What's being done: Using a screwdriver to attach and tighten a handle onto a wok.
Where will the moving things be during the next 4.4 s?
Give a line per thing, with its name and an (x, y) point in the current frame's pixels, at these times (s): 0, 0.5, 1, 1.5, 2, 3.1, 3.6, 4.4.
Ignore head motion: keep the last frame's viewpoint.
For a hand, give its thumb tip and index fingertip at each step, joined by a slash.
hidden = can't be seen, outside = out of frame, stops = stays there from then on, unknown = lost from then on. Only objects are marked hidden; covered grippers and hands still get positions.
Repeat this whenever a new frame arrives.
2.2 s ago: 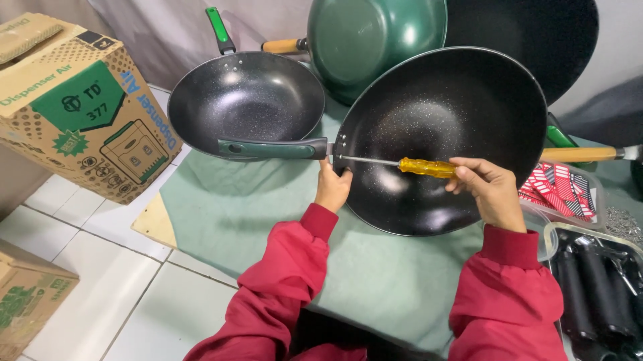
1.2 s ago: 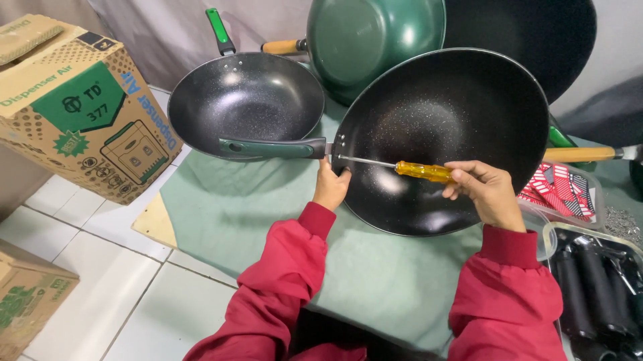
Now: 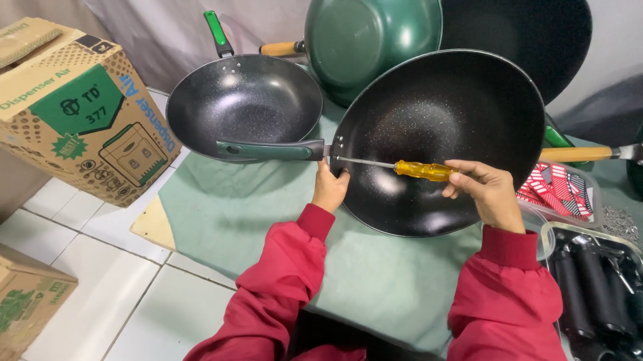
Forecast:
black speckled wok with dark green handle: (438, 142) (437, 142) (437, 142) (436, 142) (437, 142) (437, 141) (432, 141) (422, 133)
yellow-handled screwdriver: (401, 167) (401, 167) (400, 167) (400, 166) (401, 166) (402, 165) (428, 173) (575, 320)
right hand: (450, 177)/(447, 162) (447, 181)/(444, 161) (448, 176)/(444, 163) (444, 181)/(442, 160) (448, 175)/(442, 160) (446, 169)/(439, 156) (476, 185)/(474, 173) outside

